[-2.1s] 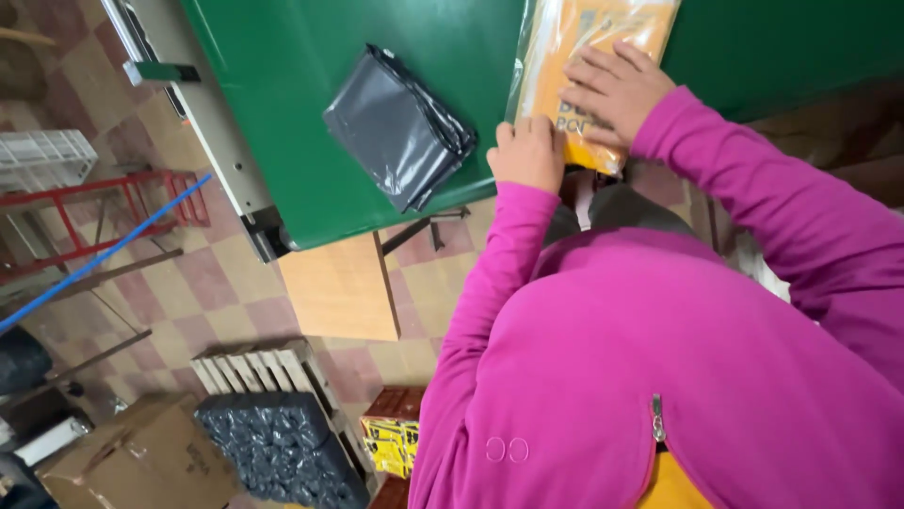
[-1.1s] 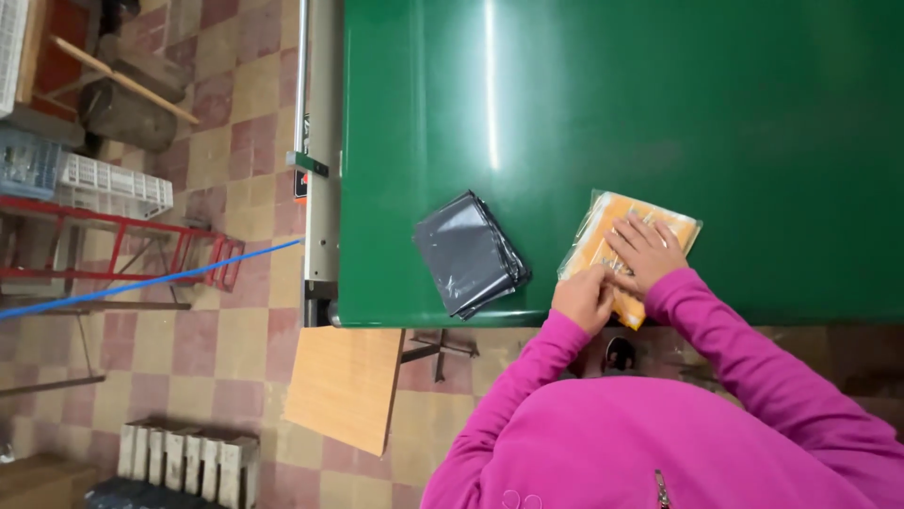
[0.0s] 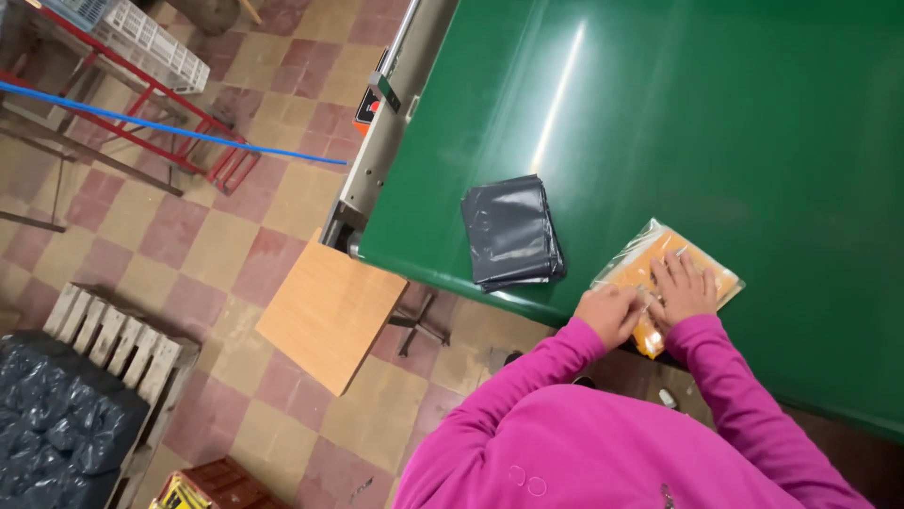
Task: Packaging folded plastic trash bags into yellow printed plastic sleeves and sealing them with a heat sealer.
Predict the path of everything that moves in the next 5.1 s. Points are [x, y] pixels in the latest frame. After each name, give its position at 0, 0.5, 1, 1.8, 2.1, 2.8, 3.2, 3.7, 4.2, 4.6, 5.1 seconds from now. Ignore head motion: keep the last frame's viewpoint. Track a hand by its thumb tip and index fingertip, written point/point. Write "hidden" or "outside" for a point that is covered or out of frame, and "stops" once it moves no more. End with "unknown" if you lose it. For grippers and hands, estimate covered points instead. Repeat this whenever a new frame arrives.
stack of yellow printed sleeves: [664, 280] [664, 280] [665, 287] [667, 295] [660, 297] [671, 340] [660, 312] [654, 311] [671, 303] [657, 299] [657, 289]
left hand: [642, 314]/[636, 306] [645, 307]/[637, 302] [634, 325]/[625, 321] [570, 345]/[591, 337] [587, 341]/[600, 335] [701, 292]/[702, 281] [695, 246]/[689, 245] [683, 241]/[678, 247] [724, 237]/[720, 232] [602, 327]/[578, 327] [599, 301]/[587, 295]
right hand: [643, 294]/[655, 258] [650, 299]/[660, 298] [650, 302]/[662, 290] [631, 362]/[630, 351] [603, 364]/[605, 353] [713, 303]/[727, 296] [716, 248]/[715, 246] [720, 253]/[725, 247] [736, 243]/[723, 239] [745, 282]/[730, 289] [721, 313]/[727, 299]

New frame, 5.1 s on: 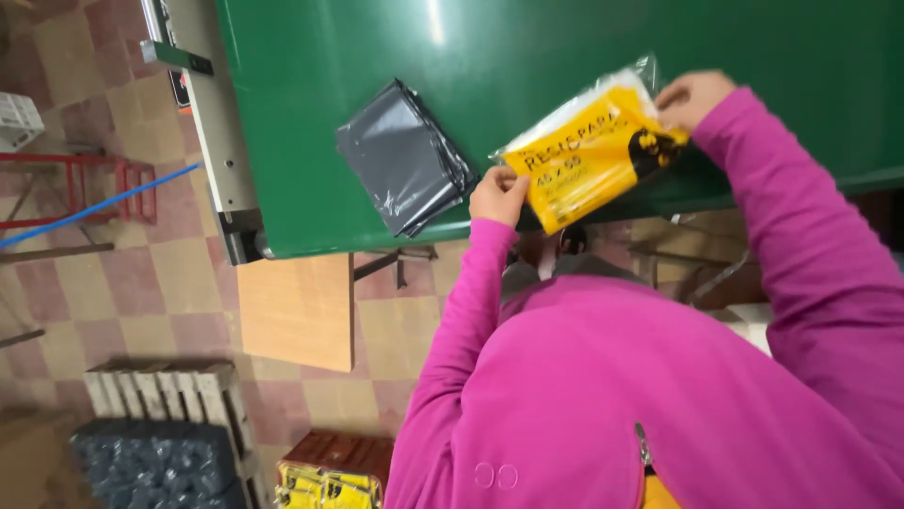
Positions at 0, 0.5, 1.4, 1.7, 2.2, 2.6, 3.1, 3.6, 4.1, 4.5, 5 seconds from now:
stack of yellow printed sleeves: [582, 130] [609, 119] [789, 93] [818, 95] [388, 291] [304, 344] [319, 315] [321, 312] [315, 314] [293, 323] [293, 294]
single yellow printed sleeve: [590, 153] [593, 155] [552, 63] [548, 87] [548, 87] hidden hidden hidden hidden hidden hidden
left hand: [525, 178]/[512, 175] [523, 163]/[523, 162] [477, 26]/[469, 20] [621, 170]/[604, 127] [377, 307]/[366, 293] [292, 362]/[298, 339] [327, 323]/[331, 303] [337, 330]/[337, 324] [372, 317]/[383, 310] [317, 320]/[292, 315] [323, 303]/[296, 293]
right hand: [658, 122]/[662, 100] [655, 147]/[670, 133] [835, 115]/[845, 101] [860, 133]/[894, 101] [433, 267]/[411, 270] [293, 342]/[293, 345] [308, 328]/[307, 323] [304, 302]/[303, 298] [274, 296]/[276, 293] [258, 310]/[259, 309] [290, 337]/[278, 336]

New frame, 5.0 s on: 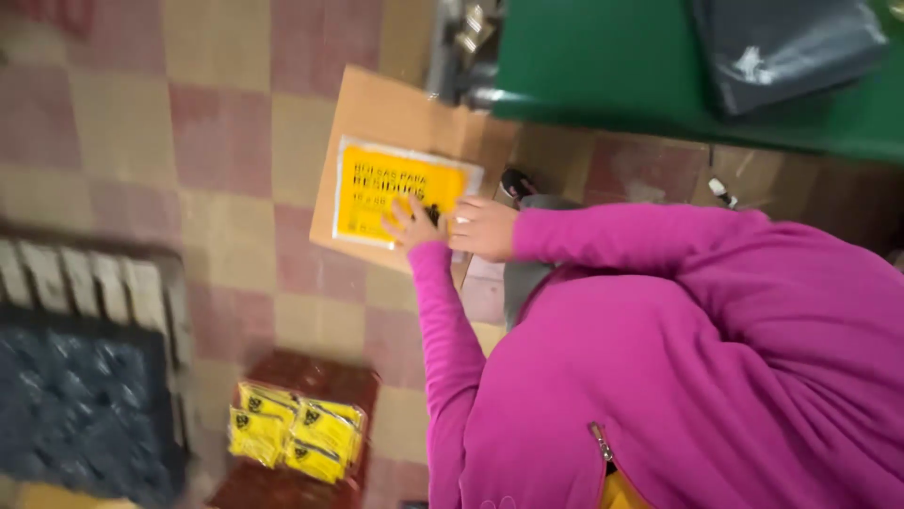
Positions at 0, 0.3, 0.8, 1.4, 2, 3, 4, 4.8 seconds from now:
stack of yellow printed sleeves: [401, 195] [419, 206] stops
bundle of folded black trash bags: [784, 42] [784, 42] [784, 42] [784, 42] [784, 42] [750, 61] outside outside
left hand: [440, 216]/[410, 195] [452, 205]/[420, 185] outside outside outside outside outside outside
right hand: [465, 249]/[448, 245] [712, 180]/[706, 172] outside outside outside outside outside outside

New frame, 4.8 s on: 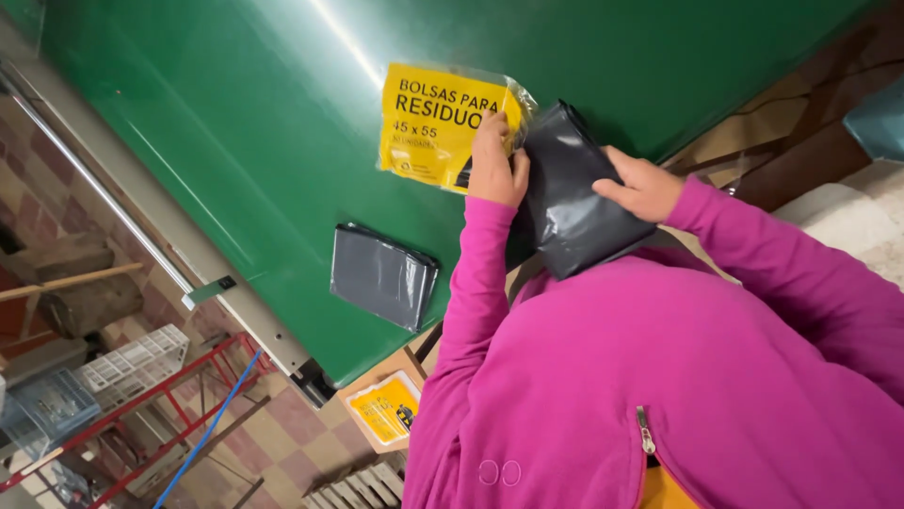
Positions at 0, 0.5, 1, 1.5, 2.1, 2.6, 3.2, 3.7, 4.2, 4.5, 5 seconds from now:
single yellow printed sleeve: [449, 127] [446, 117] [456, 103] [451, 94] [506, 161] [468, 153] [500, 133] [515, 103] [514, 132] [509, 131] [599, 213]
bundle of folded black trash bags: [579, 191] [559, 209] [563, 214] [545, 186] [569, 235] [473, 184] [498, 142] hidden hidden hidden hidden
left hand: [519, 150]/[507, 127] [516, 108]/[509, 105] [559, 151]/[560, 144] [479, 185]/[464, 192] [520, 265]/[514, 264] [389, 240]/[394, 240] [464, 185]/[451, 163] [500, 113]/[473, 72] [512, 114]/[471, 67] [578, 118]/[582, 87] [617, 228]/[619, 228]
right hand: [597, 186]/[588, 153] [582, 198]/[563, 155] [564, 175]/[561, 161] [539, 117]/[545, 105] [604, 192]/[607, 190] [497, 83]/[518, 76] [557, 128]/[546, 104] [460, 156]/[454, 103] [568, 156]/[594, 95] [634, 224]/[641, 211] [634, 299]/[668, 284]

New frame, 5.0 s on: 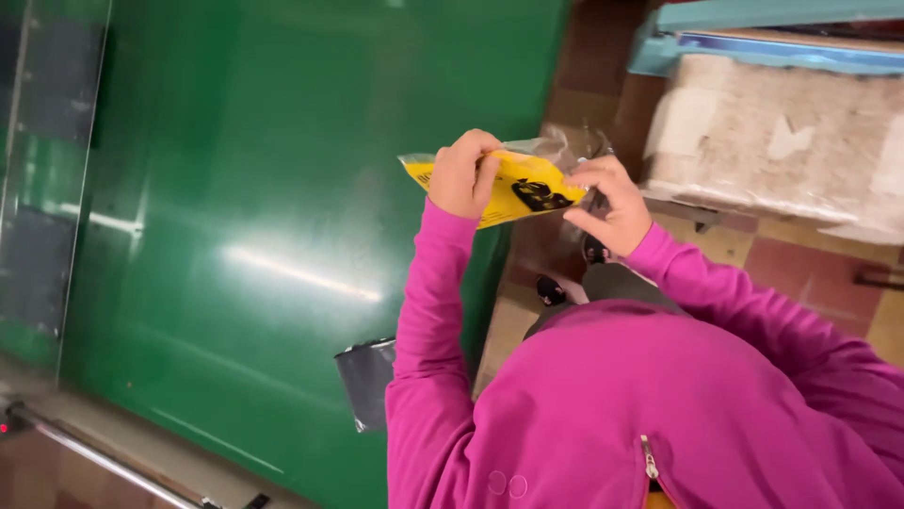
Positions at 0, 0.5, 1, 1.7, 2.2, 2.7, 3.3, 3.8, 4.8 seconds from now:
single yellow printed sleeve: [506, 184] [725, 200] [817, 166] [805, 122] [797, 117] [813, 111] [814, 99] [803, 107] [804, 107]
light blue heat sealer arm: [791, 11] [791, 11] [791, 11] [791, 11] [791, 11] [811, 70] [782, 84] [793, 81] [789, 75]
left hand: [500, 156]/[498, 152] [676, 155]/[678, 153] [744, 120]/[741, 117] [754, 55]/[740, 63] [752, 47]/[739, 55] [755, 45]/[743, 59] [762, 57]/[741, 56] [742, 112]/[731, 117] [747, 118]/[731, 125]
right hand: [569, 213]/[574, 179] [768, 214]/[771, 183] outside [874, 62]/[888, 55] [869, 59]/[862, 53] outside [849, 12]/[854, 7] [850, 18]/[855, 11] [847, 20]/[851, 15]

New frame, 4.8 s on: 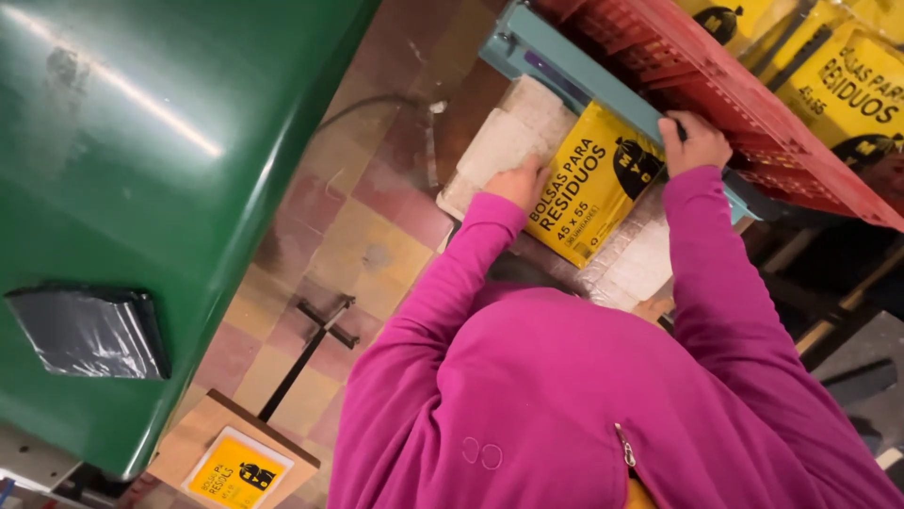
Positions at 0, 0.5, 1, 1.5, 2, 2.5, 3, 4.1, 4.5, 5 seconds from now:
single yellow printed sleeve: [593, 184] [595, 185] [600, 187] [597, 185] [593, 184] [593, 178] [588, 178] [541, 251] [537, 279] [538, 297]
light blue heat sealer arm: [638, 113] [648, 121] [648, 117] [649, 113] [656, 115] [667, 116] [673, 120] [767, 188] stops
left hand: [549, 171]/[538, 168] [547, 169]/[537, 166] [571, 142]/[558, 138] [600, 143]/[574, 136] [592, 156]/[572, 137] [586, 146]/[576, 130] [583, 148]/[569, 131] [501, 229]/[493, 209] [475, 238]/[477, 225] [479, 259]/[479, 244]
right hand: [661, 117]/[671, 111] [663, 116]/[672, 111] [664, 116]/[673, 110] [661, 116]/[670, 112] [662, 111]/[668, 110] [669, 110]/[674, 108] [667, 111]/[670, 110] [571, 195]/[555, 205] [592, 209]/[578, 224] [632, 216]/[602, 227]

